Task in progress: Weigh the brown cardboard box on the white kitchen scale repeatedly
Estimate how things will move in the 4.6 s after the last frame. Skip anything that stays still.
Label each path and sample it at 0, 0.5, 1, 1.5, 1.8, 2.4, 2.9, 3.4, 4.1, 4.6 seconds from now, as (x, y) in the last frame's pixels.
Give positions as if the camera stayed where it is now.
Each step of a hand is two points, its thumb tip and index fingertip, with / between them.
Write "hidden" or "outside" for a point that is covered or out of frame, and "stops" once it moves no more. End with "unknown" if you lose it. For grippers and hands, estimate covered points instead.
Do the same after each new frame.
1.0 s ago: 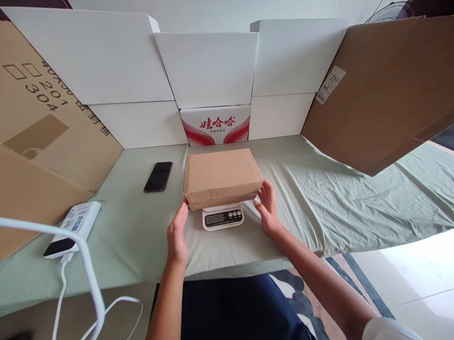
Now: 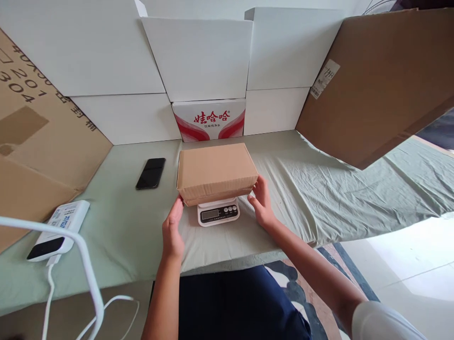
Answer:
small brown cardboard box: (216, 172) (208, 142) (208, 151) (208, 151) (208, 150) (209, 145) (214, 167) (213, 172) (213, 174) (211, 146)
left hand: (169, 218)/(181, 198) (172, 159)/(180, 158) (159, 163)/(169, 160) (171, 161)/(182, 159) (171, 161)/(182, 158) (173, 162)/(180, 159) (169, 208)/(178, 191) (166, 211)/(177, 193) (160, 209)/(173, 191) (168, 168)/(179, 162)
right hand: (249, 196)/(253, 175) (227, 154)/(241, 134) (234, 155)/(242, 141) (234, 158)/(239, 143) (230, 160)/(234, 142) (230, 160)/(238, 141) (243, 187)/(252, 163) (242, 191)/(250, 167) (255, 177)/(256, 163) (252, 151)/(244, 138)

